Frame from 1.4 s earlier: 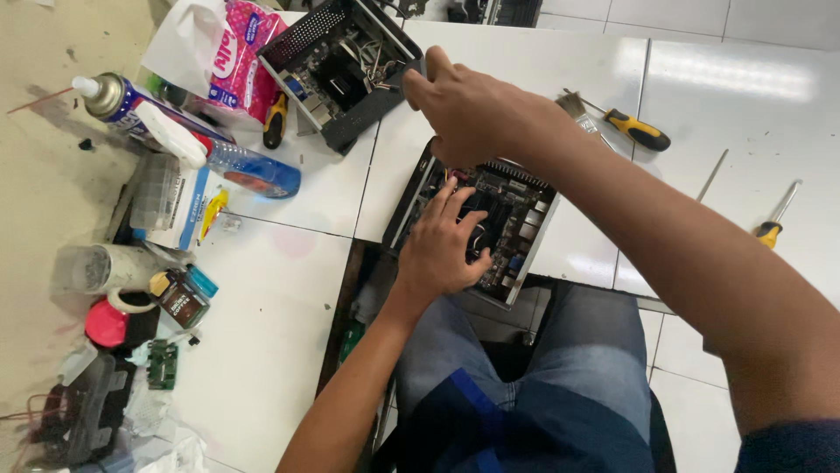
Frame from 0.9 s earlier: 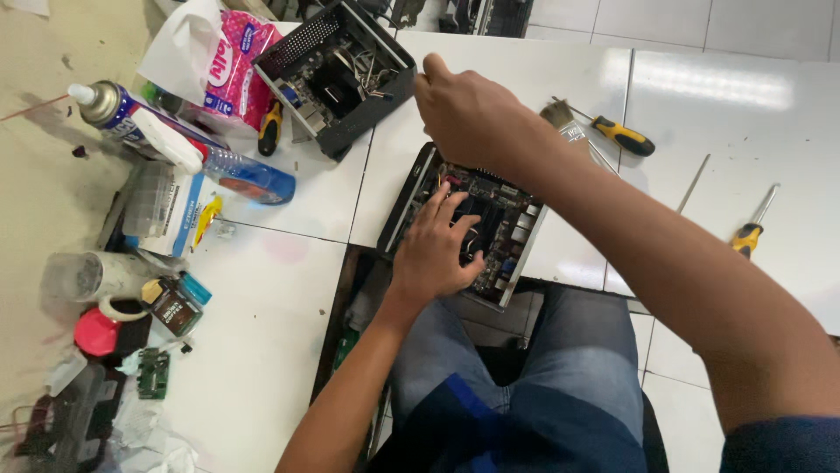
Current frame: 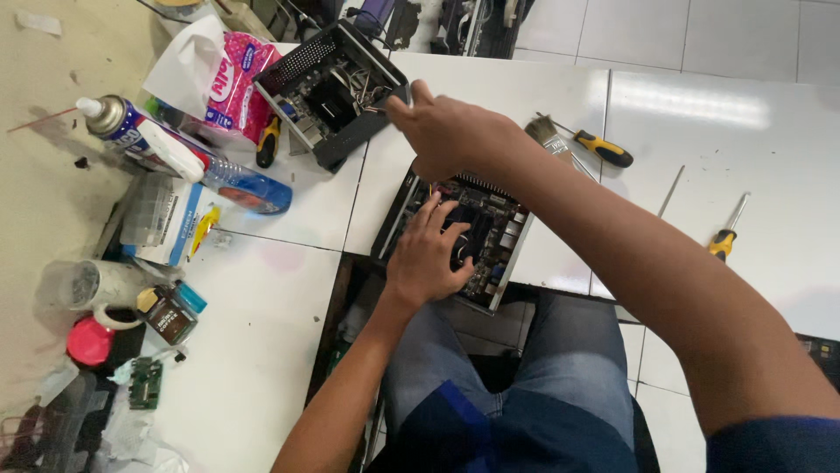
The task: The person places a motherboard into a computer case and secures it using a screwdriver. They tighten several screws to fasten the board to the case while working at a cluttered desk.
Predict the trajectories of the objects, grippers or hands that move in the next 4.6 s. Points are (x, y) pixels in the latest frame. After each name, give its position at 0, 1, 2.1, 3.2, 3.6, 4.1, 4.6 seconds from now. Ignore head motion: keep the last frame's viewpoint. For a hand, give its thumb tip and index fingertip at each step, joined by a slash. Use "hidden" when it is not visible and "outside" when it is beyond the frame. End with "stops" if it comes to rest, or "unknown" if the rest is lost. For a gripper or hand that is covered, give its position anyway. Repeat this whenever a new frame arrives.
yellow and black screwdriver: hidden hidden (501, 114) (493, 173) (500, 176) stops
left hand: (469, 258)/(466, 228) (462, 254)/(463, 213) (484, 247)/(450, 196) (463, 245)/(470, 206) (462, 220)/(441, 167) (432, 168)/(425, 143) (434, 233)/(428, 211)
right hand: (434, 154)/(396, 122) (447, 137)/(432, 135) (521, 115)/(521, 101) (492, 196)/(514, 201) stops

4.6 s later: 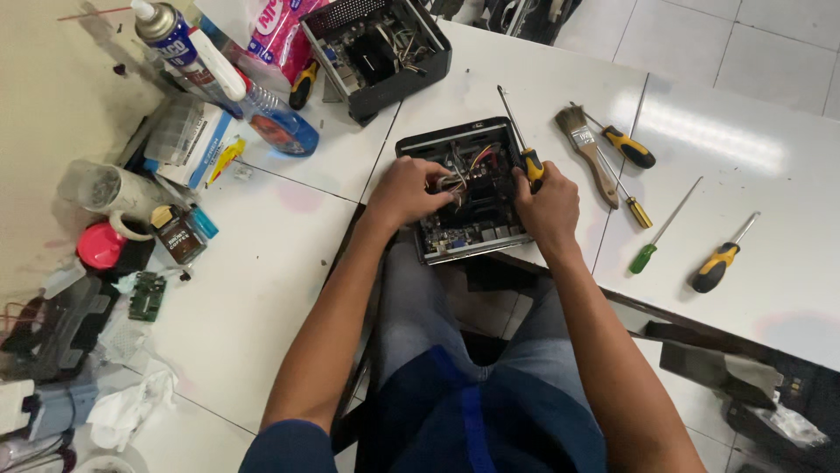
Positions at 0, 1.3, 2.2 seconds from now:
left hand: (454, 195)/(451, 175) (424, 159)/(436, 134) (438, 189)/(440, 194)

